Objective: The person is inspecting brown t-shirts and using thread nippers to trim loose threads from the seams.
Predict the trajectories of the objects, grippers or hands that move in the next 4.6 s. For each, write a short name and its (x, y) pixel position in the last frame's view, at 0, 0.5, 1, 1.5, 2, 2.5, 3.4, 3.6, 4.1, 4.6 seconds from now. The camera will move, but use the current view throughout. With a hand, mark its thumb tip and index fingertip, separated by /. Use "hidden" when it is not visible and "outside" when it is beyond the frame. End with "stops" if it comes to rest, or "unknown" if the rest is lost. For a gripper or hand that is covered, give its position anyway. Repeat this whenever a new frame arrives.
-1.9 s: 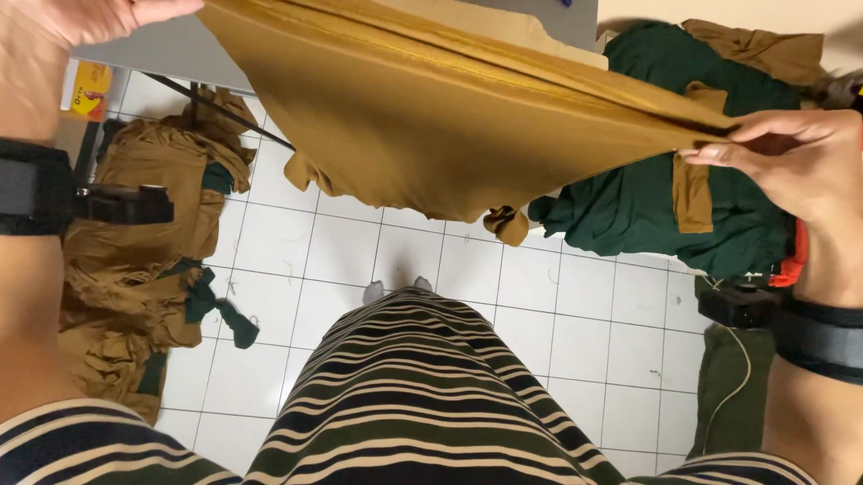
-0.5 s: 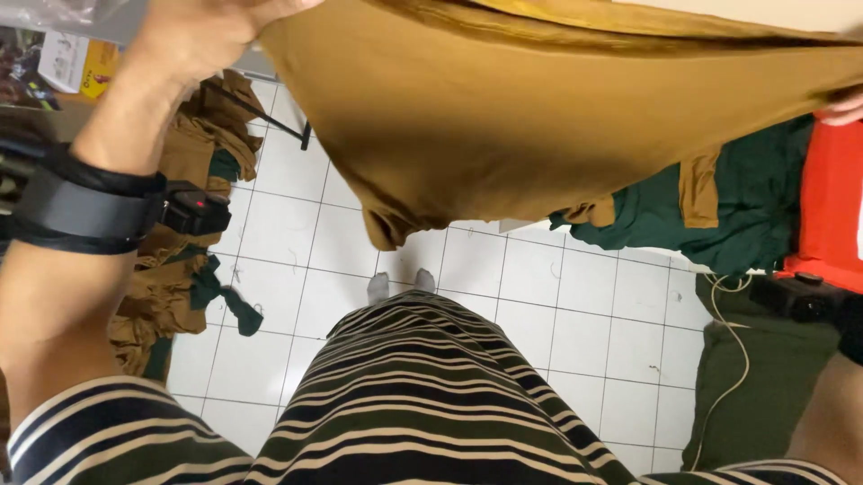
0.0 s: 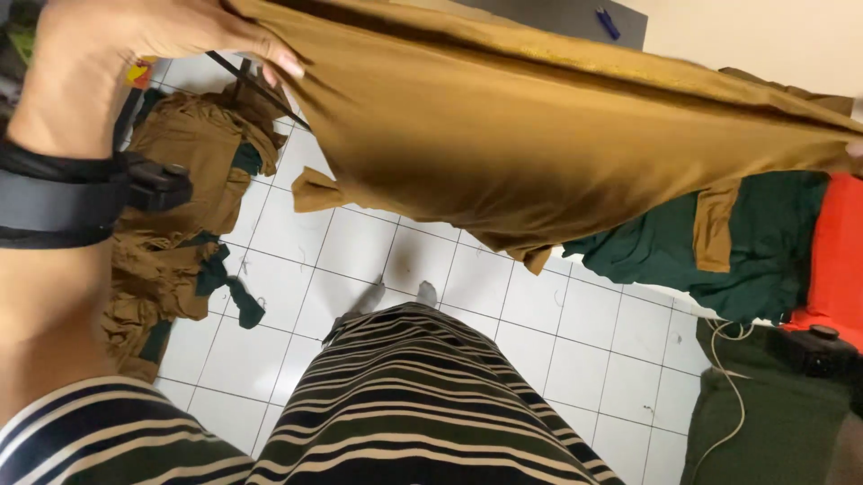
brown t-shirt: hidden (521, 151) (530, 211) (540, 220) (569, 189) (605, 173) (566, 186) (550, 185) (519, 181) (513, 182)

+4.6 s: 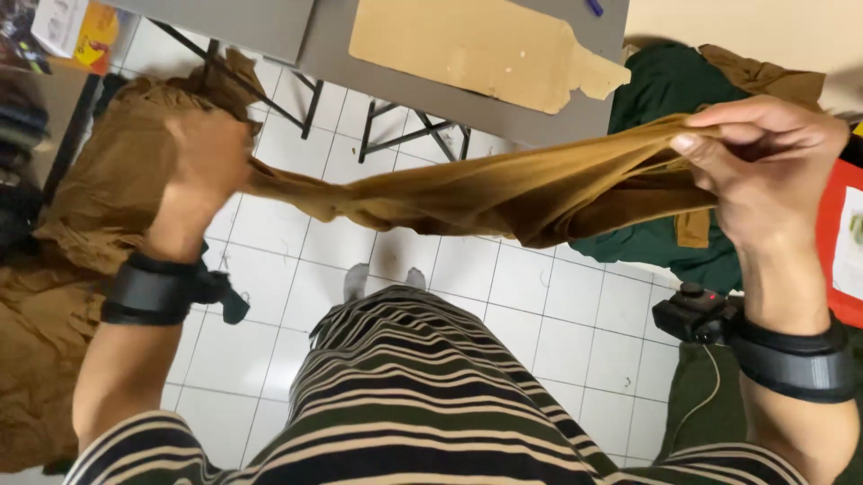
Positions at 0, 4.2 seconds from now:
brown t-shirt: (499, 195) (417, 133)
right hand: (678, 130)/(695, 121) (737, 190)/(714, 214)

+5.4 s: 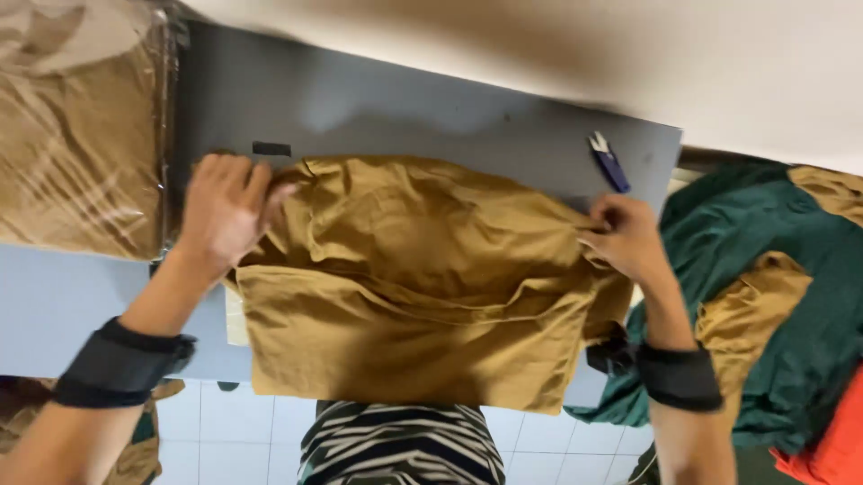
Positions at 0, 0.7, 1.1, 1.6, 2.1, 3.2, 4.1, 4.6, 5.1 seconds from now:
brown t-shirt: (425, 283) (411, 290) (418, 266) (424, 292) (442, 316) (465, 298) (448, 290) (448, 280) (438, 298)
blue thread nippers: (608, 162) (608, 162) (608, 162) (574, 157) (413, 80) stops
beige cardboard folding template: (235, 318) (235, 318) (235, 318) (235, 318) (235, 318) (685, 296) (830, 409) stops
left hand: (292, 193)/(257, 176) (323, 192)/(318, 173) (306, 142)/(291, 97) (414, 281)/(398, 219) (410, 283)/(416, 241) (345, 277)/(288, 209) (319, 252)/(260, 212) (309, 361)/(291, 370) (336, 247)/(306, 237)
right hand: (582, 236)/(600, 225) (556, 207)/(564, 200) (554, 176)/(583, 178) (557, 181)/(571, 166) (410, 187)/(411, 158) (703, 287)/(704, 292) (620, 416)/(641, 393) (576, 320)/(565, 266) (433, 198)/(458, 143)

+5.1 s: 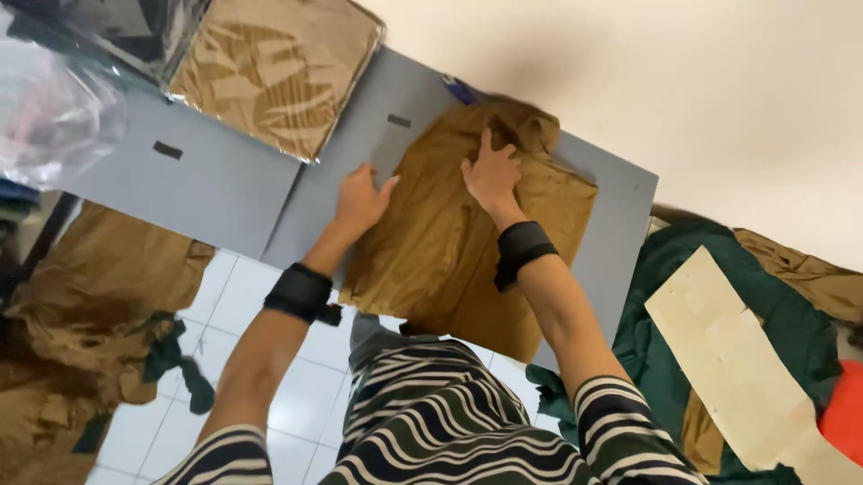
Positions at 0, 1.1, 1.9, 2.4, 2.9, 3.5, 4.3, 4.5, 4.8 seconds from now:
brown t-shirt: (458, 236) (509, 278) (459, 273) (447, 378) (391, 358) (431, 241) (425, 250) stops
blue thread nippers: (460, 89) (460, 89) (460, 89) (460, 89) (460, 89) (460, 89) (460, 89) (460, 89) (490, 105)
left hand: (396, 180)/(374, 172) (424, 151)/(417, 157) (375, 194)/(386, 158) (271, 129)/(270, 114) (347, 98)/(329, 67) (360, 87)/(349, 80) (368, 231)/(351, 202) (393, 192)/(382, 150) (403, 161)/(399, 118)
right hand: (468, 160)/(492, 125) (831, 272)/(819, 264) (861, 393)/outside outside (798, 317)/(804, 300) (663, 195)/(673, 191) (569, 301)/(583, 285) (513, 222)/(511, 202) (456, 139)/(450, 106)

